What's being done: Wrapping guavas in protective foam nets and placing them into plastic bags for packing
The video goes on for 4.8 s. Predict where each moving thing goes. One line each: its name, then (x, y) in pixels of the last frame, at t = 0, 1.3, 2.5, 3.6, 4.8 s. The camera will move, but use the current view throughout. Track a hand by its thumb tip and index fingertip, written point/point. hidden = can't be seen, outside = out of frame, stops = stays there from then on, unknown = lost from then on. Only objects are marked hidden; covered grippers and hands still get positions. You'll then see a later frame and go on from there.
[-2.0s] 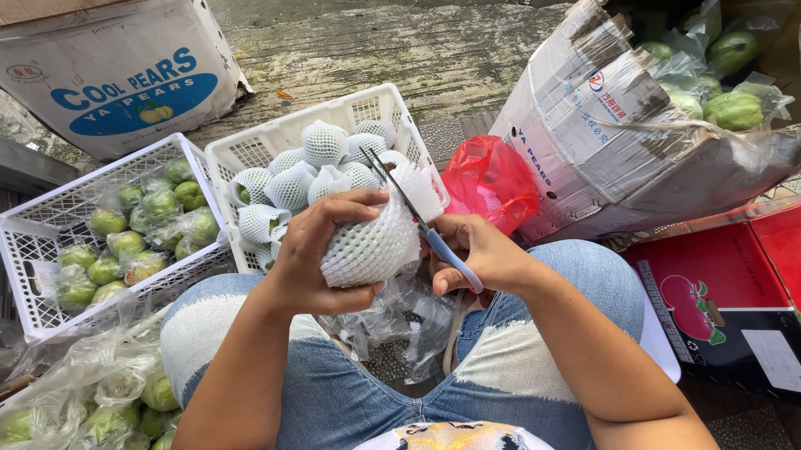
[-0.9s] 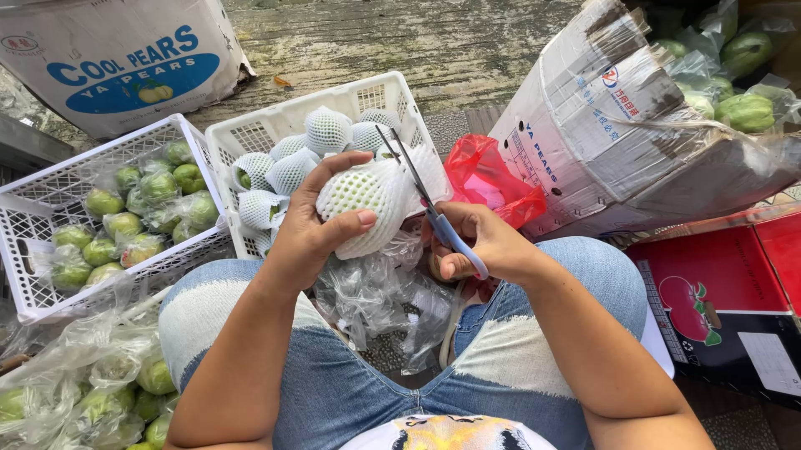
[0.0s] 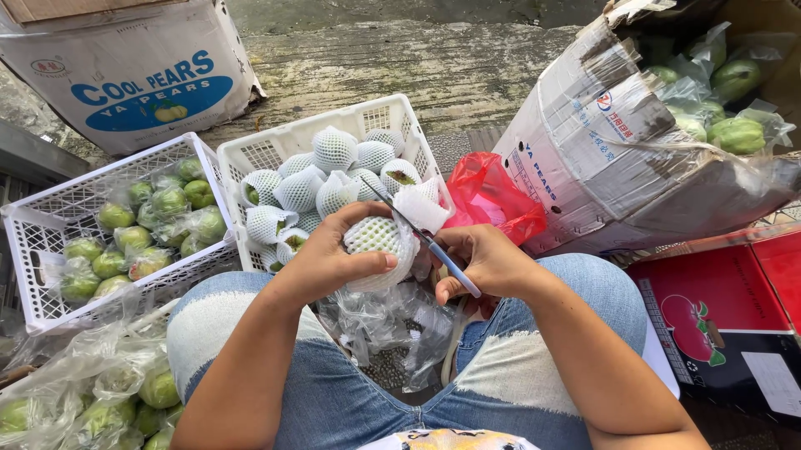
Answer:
guava wrapped in white foam net: (379, 247) (404, 213) (351, 195) stops
blue and pink handled scissors: (422, 235) (478, 197) (435, 227) (439, 216) (435, 229)
left hand: (392, 264)/(396, 215) (362, 190)/(428, 213) (373, 235)/(333, 158) (364, 229)/(345, 165) (356, 220)/(334, 168)
right hand: (427, 307)/(434, 273) (426, 239)/(448, 199) (420, 285)/(425, 231) (426, 282)/(431, 237) (424, 290)/(436, 260)

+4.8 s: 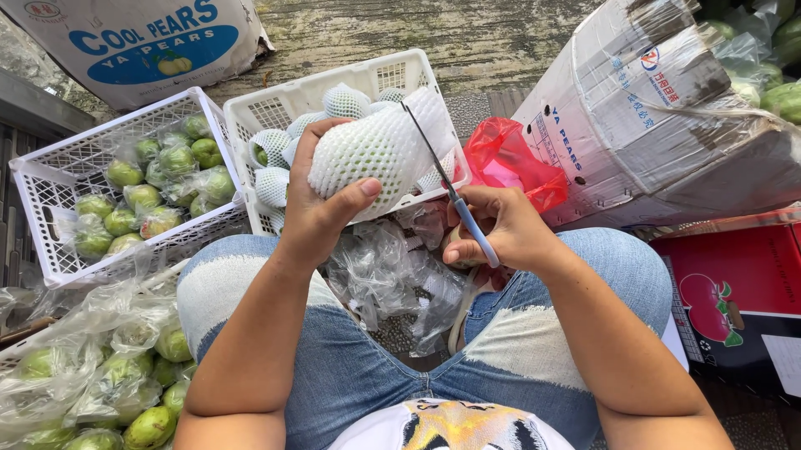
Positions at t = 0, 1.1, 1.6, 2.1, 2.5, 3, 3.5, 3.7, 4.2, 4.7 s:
guava wrapped in white foam net: (367, 160) (392, 187) (388, 194) (389, 197) (379, 185) (384, 194) (369, 172) (344, 170) (336, 183) (379, 182)
blue and pink handled scissors: (453, 195) (452, 193) (451, 196) (454, 197) (450, 200) (451, 197) (449, 205) (417, 258) (472, 224) (468, 222)
left hand: (370, 182)/(347, 124) (406, 224)/(391, 156) (398, 223)/(392, 160) (393, 212)/(393, 161) (376, 195)/(378, 146) (379, 203)/(385, 155) (319, 149)/(361, 127) (287, 126)/(367, 125) (274, 140)/(374, 165) (325, 160)/(380, 137)
right hand: (438, 259)/(452, 229) (436, 259)/(442, 219) (435, 259)/(445, 228) (451, 258)/(452, 223) (447, 274)/(445, 235) (446, 265)/(448, 232) (453, 242)/(460, 195) (423, 294)/(419, 250) (494, 244)/(492, 217) (484, 244)/(482, 206)

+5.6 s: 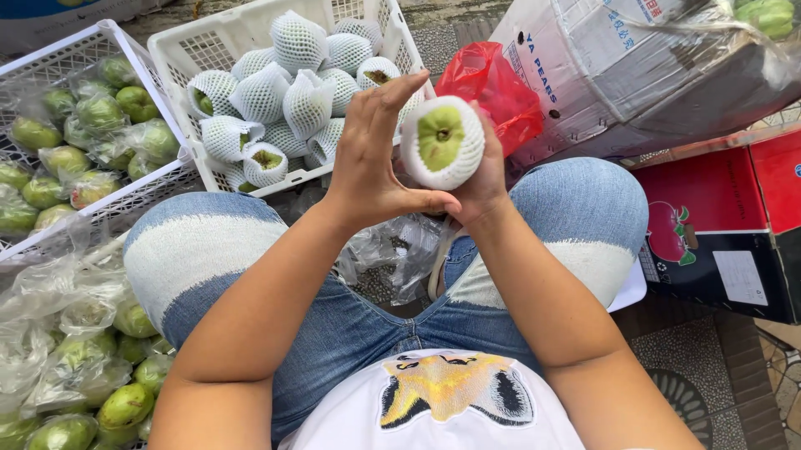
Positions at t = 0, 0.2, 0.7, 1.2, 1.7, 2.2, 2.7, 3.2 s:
guava wrapped in white foam net: (442, 141) (440, 156) (438, 143) (346, 115) (361, 97) (358, 106) stops
left hand: (457, 215)/(421, 80) (470, 184)/(454, 131) (466, 171)/(422, 110) (323, 93)/(319, 122) (356, 101)/(349, 121) (554, 129)/(550, 122) (511, 114)/(507, 111) (521, 101)/(516, 105)
right hand: (474, 99)/(426, 99) (462, 107)/(416, 108) (463, 108)/(423, 114) (547, 105)/(564, 122) (602, 133)/(591, 128) (562, 138)/(552, 135) (513, 130)/(519, 124) (517, 123)/(527, 124)

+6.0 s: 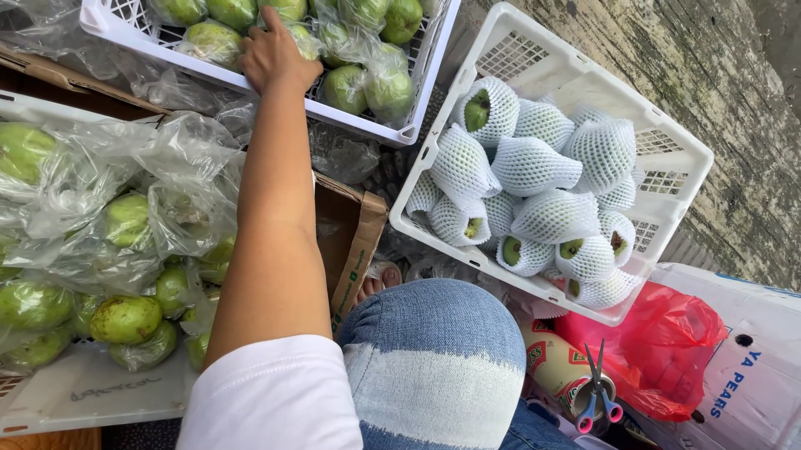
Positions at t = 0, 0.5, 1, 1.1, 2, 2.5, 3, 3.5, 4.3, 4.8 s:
green guava with brown blemish: (300, 44) (308, 22) (568, 107) (673, 195) outside outside outside outside outside outside
clear plastic bag with red label: (304, 48) (317, 36) (594, 105) (712, 182) outside outside outside outside outside (673, 440)
left hand: (319, 66)/(267, 16) (315, 27)/(269, 9) (524, 100)/(546, 83) (639, 184)/(642, 169) outside outside outside (759, 372)/(724, 382) outside outside/(738, 446)

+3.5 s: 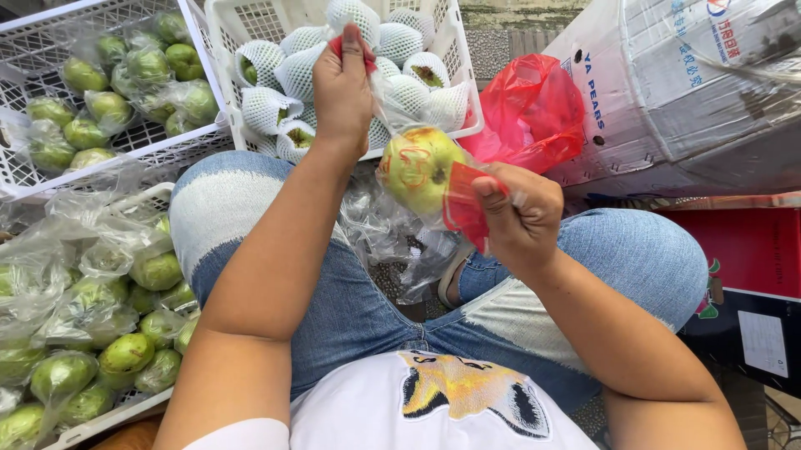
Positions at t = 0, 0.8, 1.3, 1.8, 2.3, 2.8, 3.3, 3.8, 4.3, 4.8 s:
green guava with brown blemish: (422, 169) (454, 123) (439, 113) (447, 128) (460, 132) (467, 121) (787, 81) outside outside outside
clear plastic bag with red label: (432, 169) (460, 137) (446, 131) (452, 135) (434, 90) (391, 98) (422, 172) (394, 221) stops
left hand: (348, 26)/(368, 54) (467, 117)/(453, 100) (412, 88)/(439, 89) (418, 105)/(459, 99) (460, 123)/(455, 89) (384, 85)/(404, 90) (418, 187)/(404, 164) (509, 130)/(525, 131) (493, 153)/(494, 144) (548, 110)/(546, 91)
right hand: (482, 183)/(505, 220) (470, 193)/(478, 164) (481, 144)/(512, 177) (511, 116)/(511, 140) (439, 169)/(477, 102) (455, 143)/(492, 99) outside/(745, 45) outside outside outside

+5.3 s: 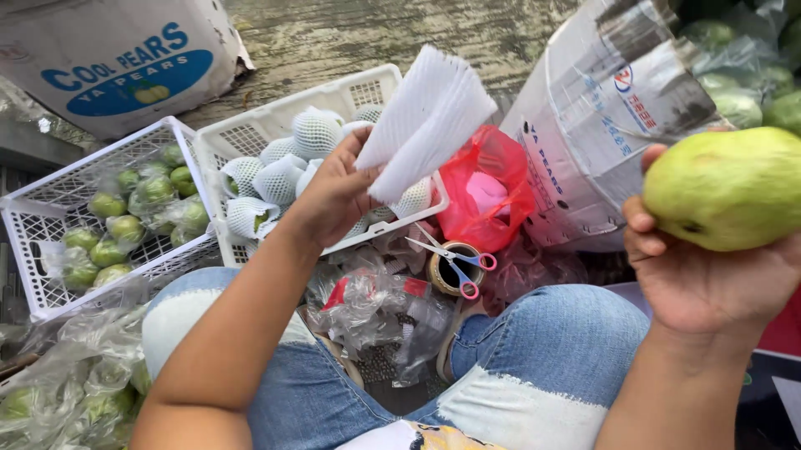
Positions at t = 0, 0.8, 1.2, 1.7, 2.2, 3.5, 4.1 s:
green guava with brown blemish: (726, 188) (466, 157) (493, 168) (436, 188) (395, 219) (365, 211) (381, 232)
white foam net sleeve: (425, 122) (393, 212) (382, 232) (387, 304) (357, 293) (352, 173) (366, 187)
left hand: (386, 164)/(385, 136) (348, 194)/(357, 179) (363, 214)/(364, 191) (387, 261)/(405, 249) (380, 230)/(377, 225) (321, 179)/(375, 178) (352, 231)/(330, 157)
right hand: (793, 195)/(692, 144) (500, 161)/(485, 127) (546, 162)/(471, 149) (461, 184)/(425, 175) (416, 201)/(387, 199) (378, 261)/(417, 178) (361, 283)/(400, 181)

